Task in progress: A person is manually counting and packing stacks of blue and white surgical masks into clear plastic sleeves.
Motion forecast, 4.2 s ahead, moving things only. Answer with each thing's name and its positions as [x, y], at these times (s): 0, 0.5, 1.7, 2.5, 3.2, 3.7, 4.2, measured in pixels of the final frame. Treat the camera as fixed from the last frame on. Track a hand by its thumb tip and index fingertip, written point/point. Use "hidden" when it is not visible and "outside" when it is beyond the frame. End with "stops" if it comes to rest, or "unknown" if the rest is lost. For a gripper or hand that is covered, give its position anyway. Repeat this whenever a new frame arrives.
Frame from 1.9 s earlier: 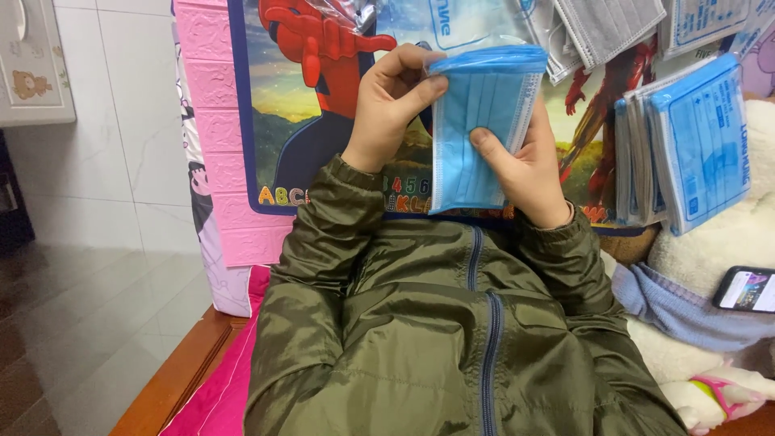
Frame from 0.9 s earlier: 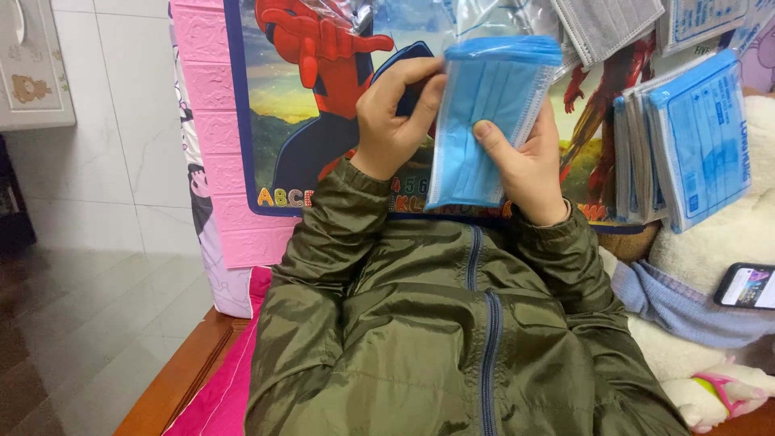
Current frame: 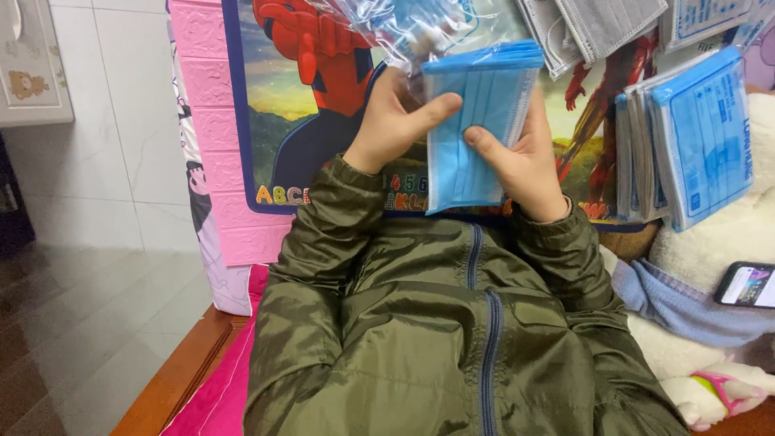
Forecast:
stack of blue surgical masks: [477, 126] [462, 131] [464, 156] [463, 159] [456, 158] [450, 178] [458, 176]
clear printed plastic sleeve: [424, 27] [416, 24] [449, 40] [456, 45] [459, 47] [447, 72] [470, 72]
left hand: [451, 107]/[442, 64] [468, 109]/[454, 34] [474, 147]/[483, 69] [476, 149]/[484, 69] [459, 135]/[455, 84] [451, 160]/[441, 128] [436, 149]/[431, 124]
right hand: [472, 136]/[498, 75] [458, 142]/[488, 75] [512, 119]/[526, 96] [516, 95]/[528, 92] [509, 118]/[526, 113] [510, 155]/[522, 121] [512, 152]/[505, 162]

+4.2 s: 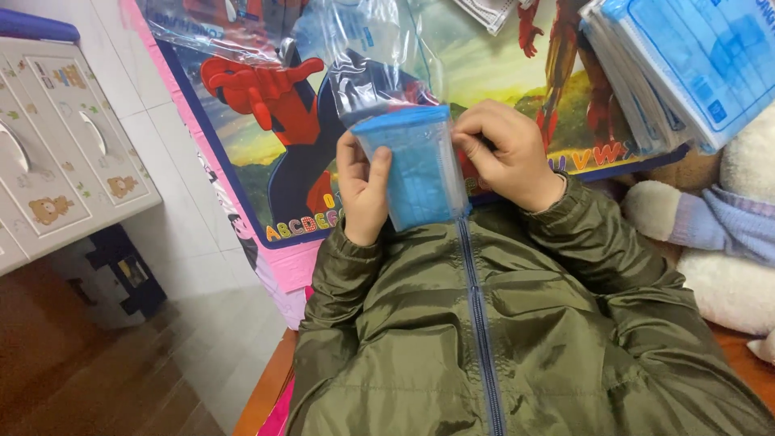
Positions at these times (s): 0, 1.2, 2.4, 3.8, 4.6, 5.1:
stack of blue surgical masks: [414, 167] [408, 168] [368, 117] [355, 76] [346, 86] [351, 85]
clear printed plastic sleeve: [381, 67] [374, 80] [347, 93] [357, 79] [348, 92] [354, 91]
left hand: [382, 150]/[371, 127] [378, 183]/[388, 194] [371, 141]/[358, 121] [402, 146]/[405, 123] [386, 143]/[392, 113] [384, 138]/[392, 109]
right hand: [453, 128]/[453, 140] [462, 167]/[456, 170] [438, 176]/[435, 169] [457, 121]/[469, 89] [435, 136]/[425, 121] [446, 150]/[454, 146]

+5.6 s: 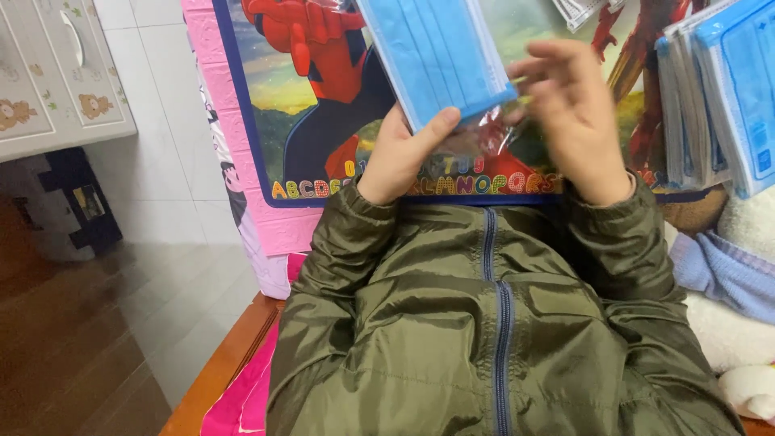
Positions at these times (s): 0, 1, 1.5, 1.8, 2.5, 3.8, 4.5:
stack of blue surgical masks: [438, 51] [406, 74] [416, 51] [433, 57] [430, 51] [487, 69] [468, 23]
clear printed plastic sleeve: [441, 56] [410, 79] [420, 56] [433, 57] [430, 51] [487, 69] [468, 23]
left hand: [449, 119]/[452, 87] [386, 74]/outside [388, 40]/[356, 1] [440, 104]/[441, 63] [444, 134]/[459, 119] [474, 13]/outside outside
right hand: [533, 88]/[535, 46] [533, 118]/[519, 82] [523, 108]/[527, 65] [527, 106]/[525, 75] [552, 73]/[550, 61] outside outside

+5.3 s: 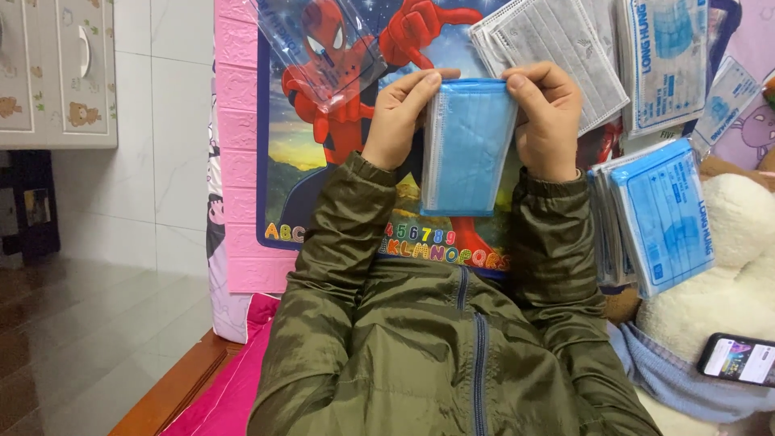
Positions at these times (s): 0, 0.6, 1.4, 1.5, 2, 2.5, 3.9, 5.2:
stack of blue surgical masks: [466, 148] [456, 161] [467, 162] [465, 162] [463, 172] [465, 159] [472, 140] [526, 155]
clear printed plastic sleeve: [466, 148] [456, 161] [467, 162] [465, 162] [463, 170] [465, 159] [472, 140] [526, 155]
left hand: [433, 80]/[454, 75] [450, 98]/[468, 86] [451, 103]/[469, 95] [454, 107]/[470, 98] [427, 128]/[430, 128] [443, 110]/[411, 115] [422, 91]/[440, 99] [460, 161]/[439, 90]
right hand: [515, 83]/[515, 79] [494, 98]/[498, 93] [496, 106]/[499, 93] [499, 109]/[501, 95] [516, 124]/[514, 124] [502, 108]/[515, 122] [529, 86]/[510, 89] [599, 82]/[577, 134]

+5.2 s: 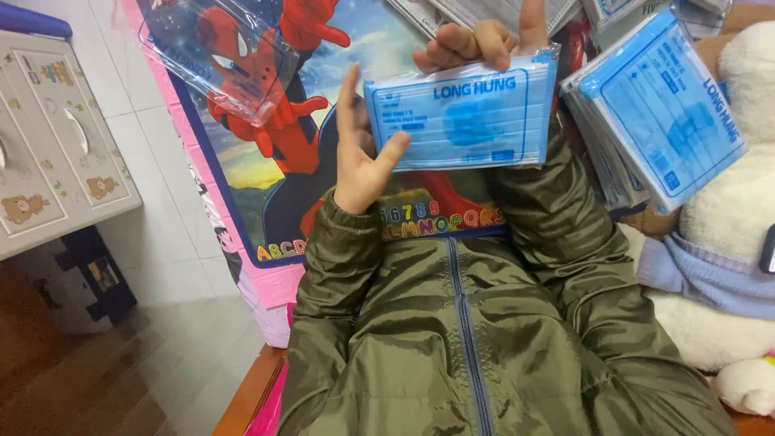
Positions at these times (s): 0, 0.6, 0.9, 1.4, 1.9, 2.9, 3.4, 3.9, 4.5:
stack of blue surgical masks: [460, 117] [414, 109] [455, 156] outside outside stops
clear printed plastic sleeve: [460, 117] [414, 109] [455, 156] outside outside stops
stack of grey-white surgical masks: [490, 15] [490, 15] [490, 15] [490, 15] [447, 4] [421, 111] [414, 99] [424, 86] [410, 83]
left hand: [405, 136]/[356, 68] [360, 122]/[325, 87] [416, 161]/[363, 105] [402, 127]/[389, 93] [395, 121]/[380, 90] [346, 122]/[333, 94] [421, 137]/[371, 94] [388, 119]/[368, 89] [407, 111]/[377, 97]
right hand: outside/[516, 72] [464, 80]/[473, 58] [486, 164]/[478, 124] outside [456, 78]/outside [459, 168]/[428, 120] [462, 120]/[456, 87] [451, 117]/[446, 115] [415, 154]/[435, 112]

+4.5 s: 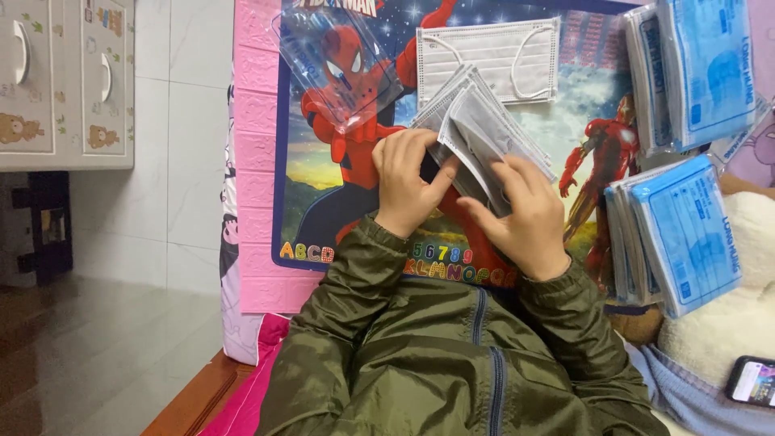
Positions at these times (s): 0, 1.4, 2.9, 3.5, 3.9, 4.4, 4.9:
left hand: [463, 158]/[441, 138] [451, 159]/[447, 130] [467, 159]/[451, 148] [451, 158]/[428, 108] [450, 150]/[410, 102] [431, 148]/[410, 106] [460, 146]/[430, 110]
right hand: [462, 196]/[491, 166] [507, 169]/[505, 176] [463, 195]/[488, 162] [492, 175]/[487, 161] [496, 170]/[500, 163] [499, 172]/[494, 159] [480, 175]/[486, 163]

